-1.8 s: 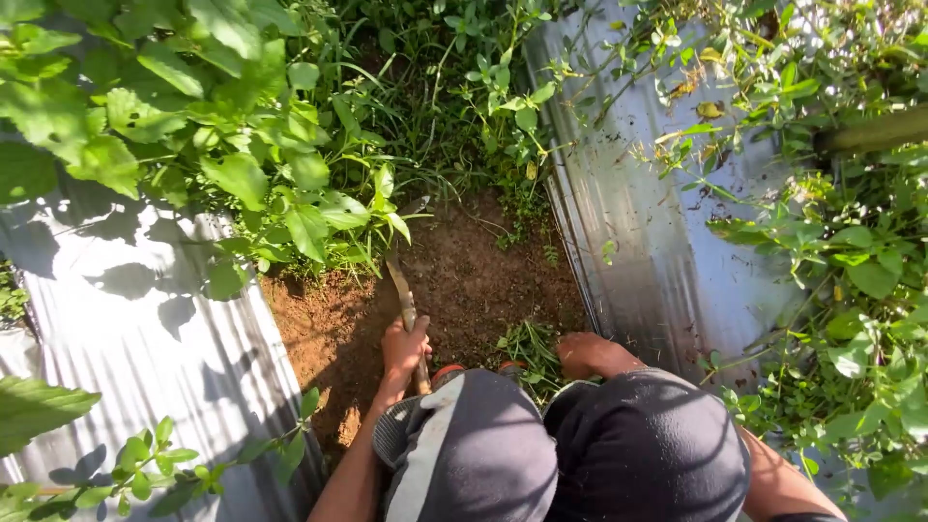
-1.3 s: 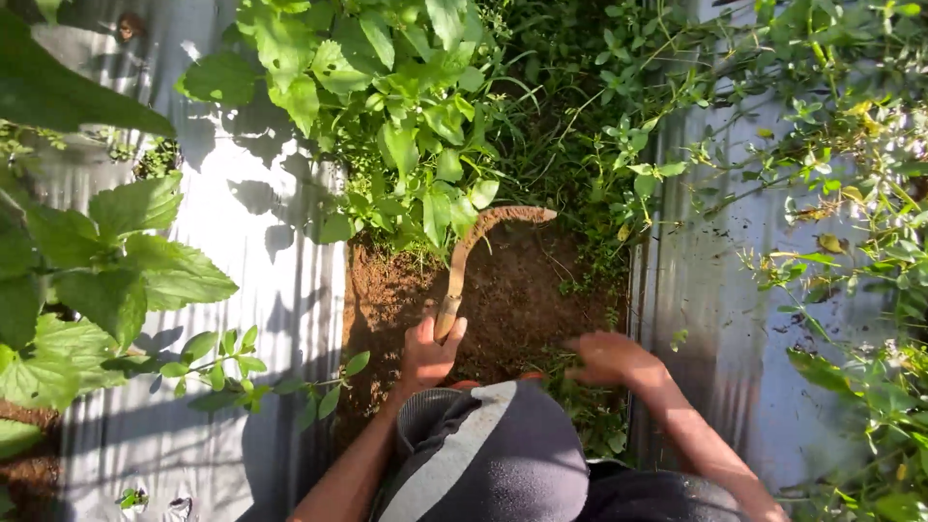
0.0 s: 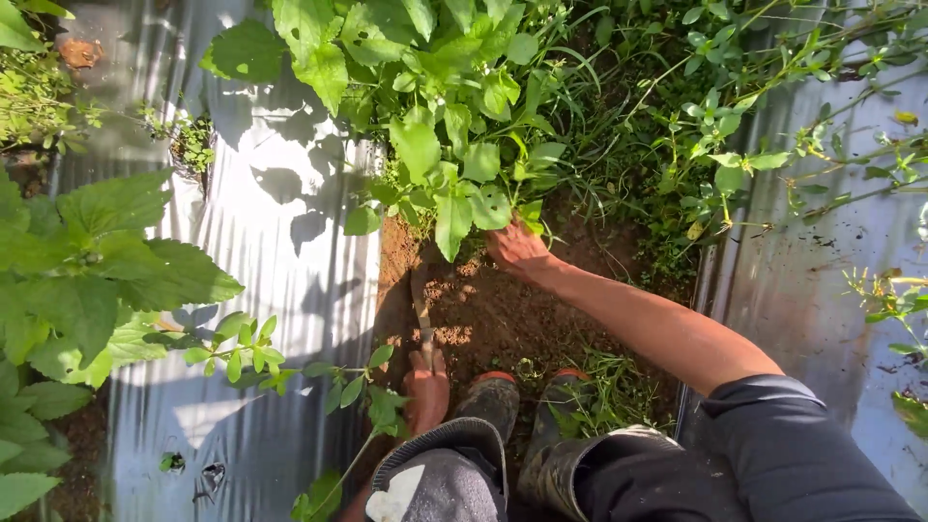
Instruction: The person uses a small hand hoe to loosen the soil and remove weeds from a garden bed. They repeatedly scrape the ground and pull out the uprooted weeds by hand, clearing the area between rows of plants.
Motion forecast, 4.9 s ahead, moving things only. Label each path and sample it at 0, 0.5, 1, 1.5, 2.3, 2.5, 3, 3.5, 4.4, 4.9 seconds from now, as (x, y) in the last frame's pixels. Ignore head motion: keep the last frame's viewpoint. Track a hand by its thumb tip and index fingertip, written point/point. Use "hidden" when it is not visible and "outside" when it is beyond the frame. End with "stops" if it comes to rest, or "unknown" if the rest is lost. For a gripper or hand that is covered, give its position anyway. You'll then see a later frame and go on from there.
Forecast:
curved sickle with wooden handle: (422, 315) (434, 293) (436, 282) (452, 273) (438, 286) (467, 298) (448, 281) (453, 292) (470, 310) (438, 304)
left hand: (443, 352)/(422, 355) (447, 335)/(437, 337) (453, 313)/(443, 322) (464, 299)/(449, 308) (453, 311)/(443, 322) (475, 332)/(458, 338) (461, 304)/(448, 313) (464, 327)/(447, 334) (471, 347)/(456, 352) (424, 324)/(444, 346)
right hand: (493, 270)/(481, 246) (528, 272)/(528, 250) (526, 279)/(522, 265) (527, 273)/(524, 258) (543, 288)/(539, 284) (545, 290)/(547, 286) (547, 288)/(551, 287) (560, 275)/(562, 274) (558, 280)/(562, 276) (557, 276)/(558, 270)

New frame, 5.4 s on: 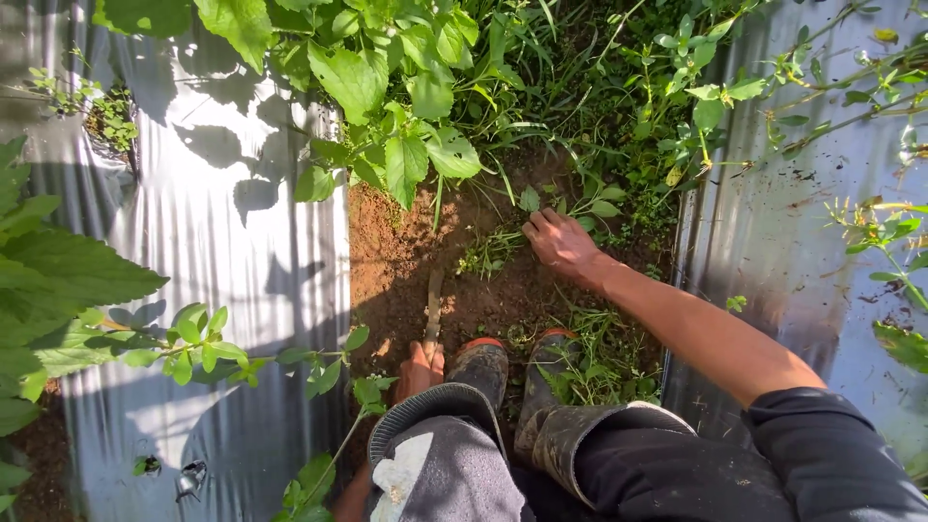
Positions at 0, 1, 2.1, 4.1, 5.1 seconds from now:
curved sickle with wooden handle: (434, 312) (395, 255) (329, 303) (341, 266) (371, 245)
left hand: (433, 313)/(420, 318) (415, 293)/(404, 298) (375, 338)/(366, 319) (369, 294)/(366, 299) (387, 281)/(371, 279)
right hand: (537, 241)/(535, 233) (479, 245)/(467, 230) (393, 198)/(380, 182) (423, 176)/(410, 159) (436, 206)/(434, 203)

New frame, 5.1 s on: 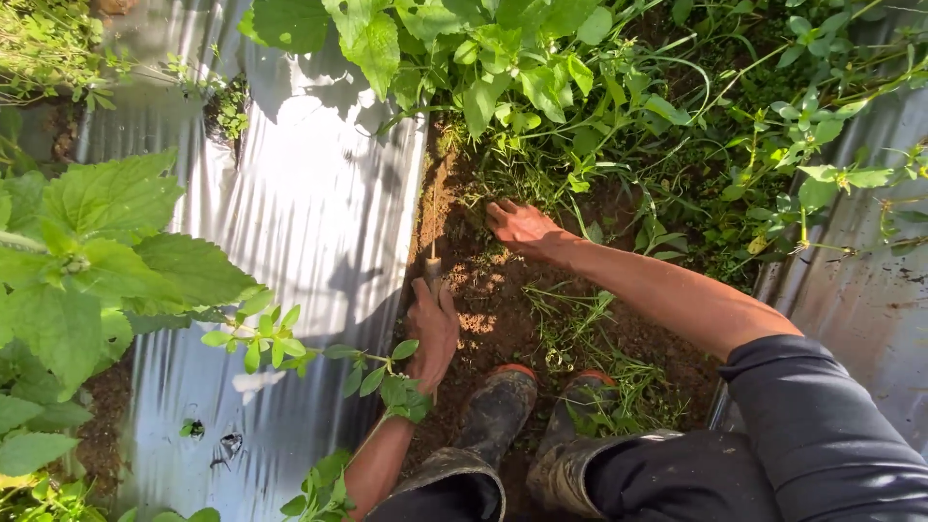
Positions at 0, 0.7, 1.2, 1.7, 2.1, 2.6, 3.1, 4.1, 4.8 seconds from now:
curved sickle with wooden handle: (432, 254) (425, 278) (426, 308) (437, 286) (419, 287) (436, 263) (427, 274) (432, 301) (433, 258)
left hand: (441, 293)/(425, 286) (436, 310)/(424, 305) (437, 342)/(436, 344) (447, 334)/(426, 322) (437, 323)/(419, 313) (449, 298)/(440, 299) (438, 302)/(433, 303) (443, 339)/(418, 330) (449, 290)/(440, 286)
right hand: (499, 225)/(497, 221) (468, 183)/(465, 176) (497, 188)/(495, 195) (490, 226)/(489, 214) (447, 208)/(464, 158) (484, 226)/(481, 203) (466, 222)/(473, 185) (486, 197)/(475, 196) (485, 226)/(481, 209)

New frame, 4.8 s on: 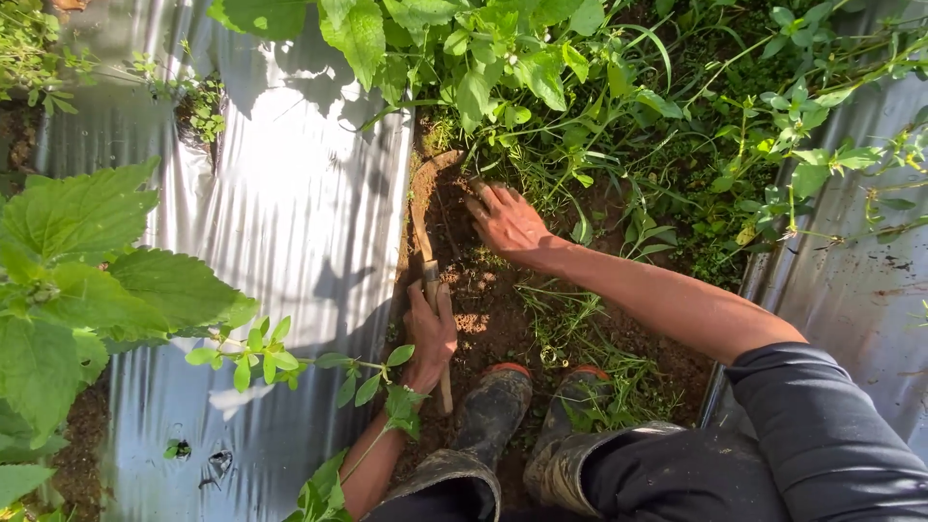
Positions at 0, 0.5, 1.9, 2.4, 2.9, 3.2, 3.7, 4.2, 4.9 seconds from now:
curved sickle with wooden handle: (428, 257) (446, 280) (448, 300) (431, 289) (421, 311) (434, 283) (455, 276) (466, 249) (478, 274)
left hand: (446, 288)/(435, 284) (458, 308)/(452, 318) (457, 334)/(446, 332) (440, 333)/(440, 337) (438, 345)/(423, 339) (451, 320)/(437, 317) (470, 310)/(457, 310) (486, 281)/(473, 280) (484, 304)/(470, 302)
right hand: (479, 221)/(474, 204) (500, 228)/(509, 209) (540, 270)/(531, 259) (536, 267)/(525, 256) (506, 270)/(472, 225) (520, 294)/(503, 279) (551, 324)/(554, 283) (581, 331)/(604, 339) (596, 323)/(601, 331)

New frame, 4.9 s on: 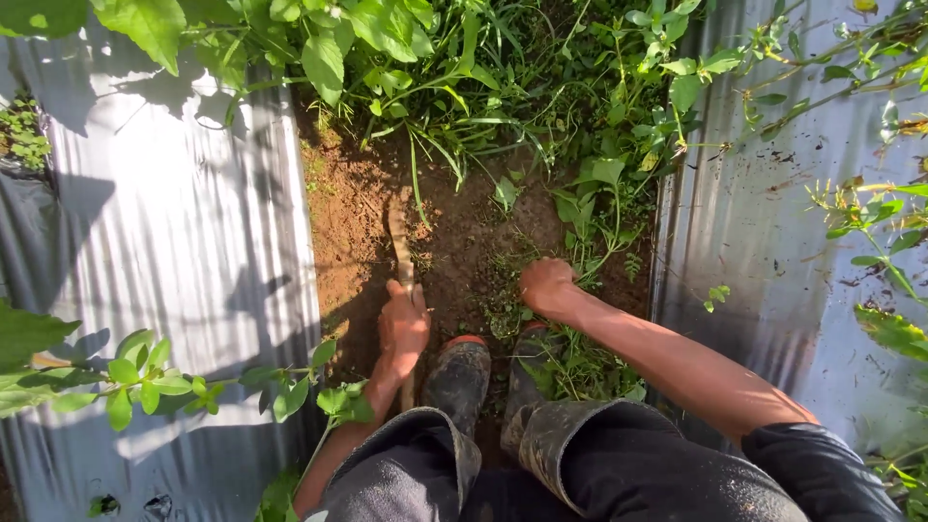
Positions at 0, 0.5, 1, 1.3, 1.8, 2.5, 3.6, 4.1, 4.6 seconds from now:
curved sickle with wooden handle: (403, 258) (367, 275) (388, 265) (402, 271) (396, 263) (436, 261) (526, 215) (534, 204) (524, 131)
bunch of pulled green weeds: (586, 362) (586, 362) (586, 362) (586, 362) (567, 350) (613, 349) (622, 391) (618, 384) (610, 386)
left hand: (415, 287)/(403, 288) (392, 303)/(381, 308) (415, 315)/(409, 306) (425, 311)/(413, 308) (412, 302)/(393, 299) (440, 304)/(426, 301) (517, 224)/(506, 242) (513, 209)/(502, 220) (488, 148)/(501, 164)
right hand: (538, 281)/(546, 288) (466, 256)/(457, 247) (481, 298)/(488, 268) (548, 297)/(552, 295) (591, 325)/(593, 337) (605, 219)/(608, 198) (611, 385)/(617, 389) (605, 382)/(615, 393) (584, 381)/(599, 384)

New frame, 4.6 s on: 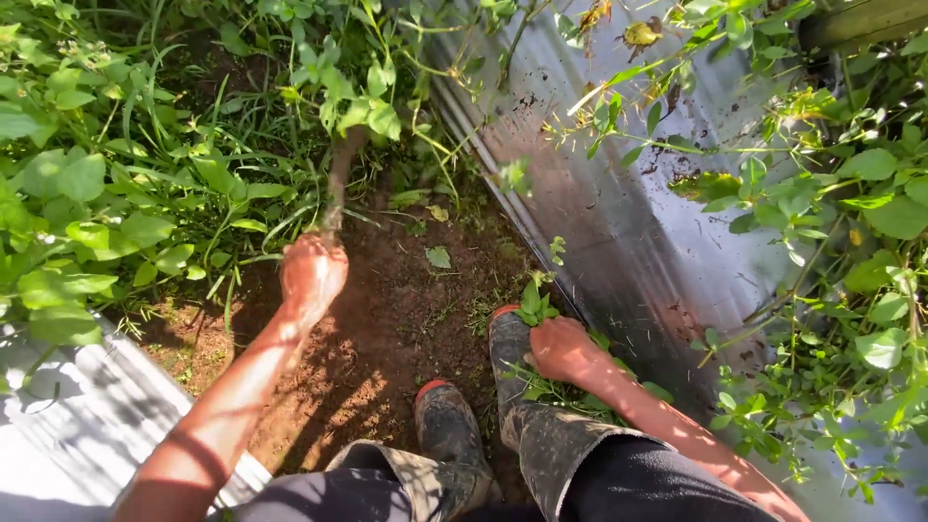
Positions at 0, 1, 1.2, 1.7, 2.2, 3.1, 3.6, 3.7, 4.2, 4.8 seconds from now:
curved sickle with wooden handle: (334, 206) (332, 216) (365, 242) (358, 243) (326, 223) (352, 238) (399, 266) (390, 262) stops
left hand: (312, 240)/(336, 243) (327, 245)/(332, 258) (327, 241)/(327, 254) (310, 261)/(330, 246) (310, 265)/(324, 256) (346, 257)/(359, 269) (350, 271)/(362, 285) (357, 274)/(365, 287) (379, 295)/(377, 297) (361, 267)/(370, 279)

